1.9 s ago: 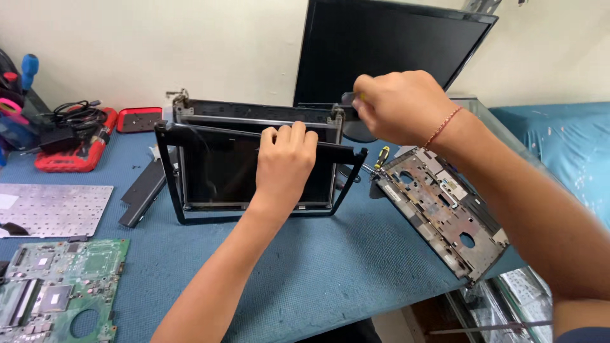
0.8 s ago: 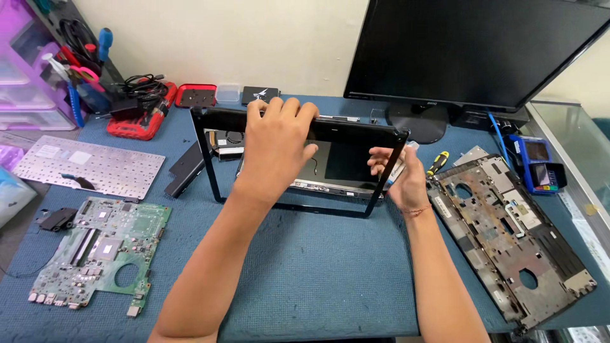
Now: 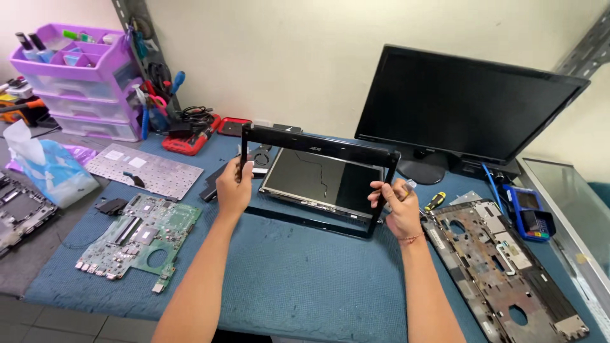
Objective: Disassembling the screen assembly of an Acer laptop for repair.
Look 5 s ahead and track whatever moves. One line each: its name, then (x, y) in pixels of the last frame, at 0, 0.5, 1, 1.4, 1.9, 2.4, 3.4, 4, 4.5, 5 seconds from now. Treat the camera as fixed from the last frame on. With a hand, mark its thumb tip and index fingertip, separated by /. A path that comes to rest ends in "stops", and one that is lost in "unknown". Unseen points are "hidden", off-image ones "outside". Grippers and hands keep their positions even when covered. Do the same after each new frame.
black Acer screen bezel: (318, 145) (304, 129) (311, 123) (324, 121) (335, 116) (562, 139) outside outside outside outside
yellow and silver utility knife: (406, 189) (389, 190) (404, 193) (424, 188) (443, 194) outside outside outside outside (460, 237)
left hand: (248, 162)/(248, 158) (229, 156)/(236, 158) (227, 157)/(238, 157) (250, 157)/(256, 155) (259, 171)/(250, 157) (346, 213)/(345, 189) (454, 302)/(462, 308) (458, 306)/(464, 311) (444, 299)/(450, 305) (303, 187)/(308, 182)
right hand: (385, 183)/(399, 196) (366, 188)/(385, 192) (377, 185)/(397, 194) (392, 180)/(411, 195) (407, 189)/(427, 202) outside outside outside outside (445, 217)/(461, 234)

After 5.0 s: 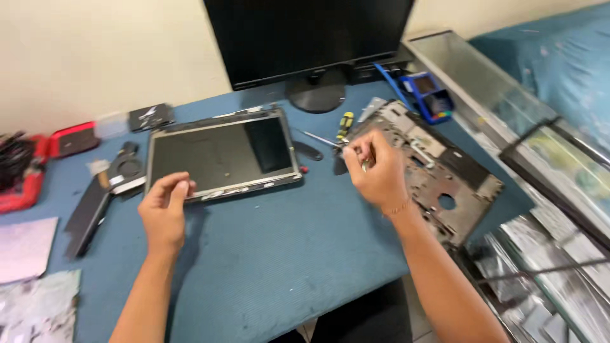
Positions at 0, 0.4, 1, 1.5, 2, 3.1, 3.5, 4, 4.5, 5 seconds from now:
laptop LCD screen assembly: (224, 155) (232, 156) (232, 154) (230, 153) (238, 150) (255, 242) (253, 248) (252, 243) (253, 230) (251, 231)
yellow and silver utility knife: (365, 164) (347, 158) (325, 151) (311, 146) (325, 132) hidden hidden (333, 137) (334, 134) (321, 142)
red and black screwdriver: (303, 171) (303, 171) (303, 171) (303, 171) (303, 171) (303, 171) (288, 160) (308, 119) (316, 119) (306, 133)
left hand: (184, 183)/(187, 176) (149, 192)/(135, 174) (137, 197)/(129, 175) (142, 200)/(124, 174) (136, 184)/(129, 179) (146, 238)/(153, 241) (148, 244)/(151, 251) (152, 237)/(145, 254) (159, 217)/(147, 215) (153, 214)/(140, 212)
right hand: (344, 149)/(364, 160) (292, 148)/(297, 151) (295, 152)/(294, 150) (292, 149)/(295, 146) (300, 138)/(302, 133) (304, 178)/(316, 185) (300, 178)/(293, 157) (312, 136)/(314, 123) (317, 133)/(322, 119) (305, 150)/(309, 138)

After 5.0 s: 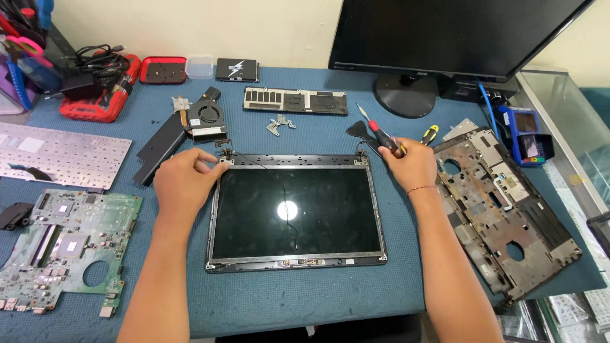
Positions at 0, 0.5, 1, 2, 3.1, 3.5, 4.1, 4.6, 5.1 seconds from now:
yellow and silver utility knife: (401, 150) (393, 147) (388, 146) hidden (400, 155) (363, 186) (359, 186) (356, 184) (352, 181)
red and black screwdriver: (379, 133) (378, 130) (374, 132) (372, 132) (356, 126) (306, 162) (300, 165) stops
left hand: (225, 169)/(215, 164) (224, 160)/(217, 136) (209, 150)/(211, 147) (211, 151)/(211, 150) (218, 153)/(204, 136) (257, 166)/(254, 152) (258, 166)/(255, 163) (256, 166)/(254, 167) (257, 166)/(252, 168)
right hand: (381, 152)/(389, 141) (374, 152)/(388, 135) (370, 150)/(380, 133) (359, 156)/(361, 150) (374, 137)/(380, 124) (338, 163)/(333, 165) (334, 162)/(332, 169) (334, 163)/(332, 171) (332, 164)/(328, 167)

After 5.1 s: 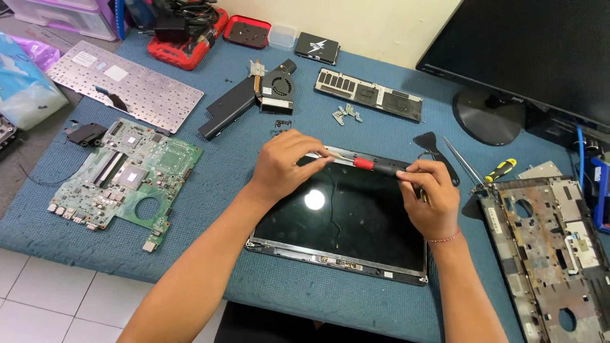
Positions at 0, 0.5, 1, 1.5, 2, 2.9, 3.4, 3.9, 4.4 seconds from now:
laptop LCD screen assembly: (339, 216) (343, 212) (350, 209) stops
yellow and silver utility knife: (423, 198) (419, 194) (438, 179) (472, 170) (482, 170) (468, 171) (464, 188) (455, 187) (438, 214)
red and black screwdriver: (375, 166) (374, 168) (401, 152) (454, 128) (480, 127) (457, 129) (419, 159) (409, 138) (435, 143)
left hand: (330, 154)/(326, 155) (334, 154)/(331, 154) (339, 157)/(341, 159) (393, 140)/(395, 144) (447, 141)/(449, 139) (421, 109)/(422, 80) (368, 151)/(376, 152) (358, 135)/(363, 139) (381, 149)/(387, 151)
right hand: (403, 173)/(399, 175) (393, 179)/(395, 169) (419, 165)/(422, 156) (463, 149)/(470, 141) (488, 153)/(482, 147) (467, 151)/(469, 142) (454, 164)/(445, 157) (448, 191)/(454, 170) (444, 176)/(449, 166)

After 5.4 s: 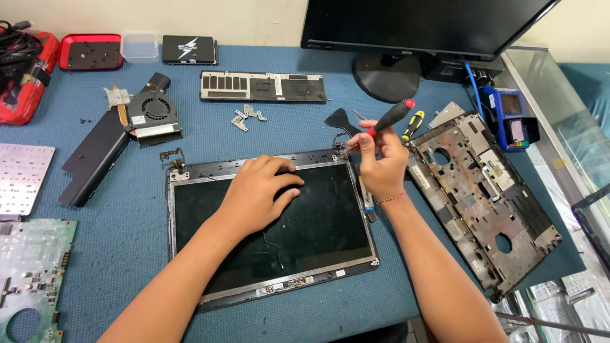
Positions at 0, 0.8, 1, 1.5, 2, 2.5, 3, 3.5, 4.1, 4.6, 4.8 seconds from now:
red and black screwdriver: (383, 123) (377, 127) (377, 127) (365, 130) (358, 123) (369, 118) (376, 117) (374, 122) (382, 114) (378, 119) (376, 128)
left hand: (296, 192)/(299, 186) (296, 194)/(297, 187) (295, 194)/(296, 187) (294, 197)/(296, 187) (357, 136)/(374, 104) (388, 122)/(368, 118) (381, 120)/(393, 104) (389, 122)/(369, 120) (385, 109)/(403, 90) (390, 126)/(378, 117) (397, 129)/(369, 122)
right hand: (362, 131)/(360, 126) (359, 133)/(356, 128) (361, 133)/(357, 126) (349, 140)/(349, 135) (349, 135)/(338, 133) (353, 143)/(367, 128) (361, 137)/(360, 137) (361, 147)/(367, 135) (358, 137)/(363, 131) (335, 153)/(352, 138) (344, 151)/(366, 132)

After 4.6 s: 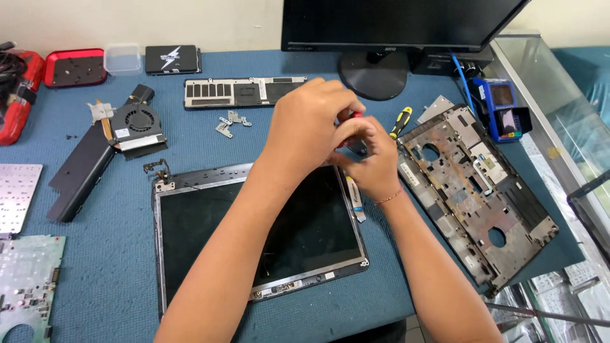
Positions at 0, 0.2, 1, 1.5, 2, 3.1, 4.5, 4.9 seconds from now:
red and black screwdriver: (356, 117) (355, 126) (340, 132) (365, 111) (353, 123) (382, 143) (339, 111) (371, 110)
left hand: (367, 124)/(354, 116) (374, 127)/(344, 122) (353, 110)/(363, 106) (366, 119)/(382, 77) (370, 125)/(347, 116) (381, 148)/(394, 141) (354, 118)/(356, 92) (361, 121)/(340, 96)
right hand: (316, 153)/(333, 137) (327, 150)/(347, 131) (344, 139)/(339, 118) (344, 138)/(341, 129) (332, 154)/(343, 127) (350, 143)/(349, 139) (333, 141)/(333, 126) (344, 136)/(347, 116)

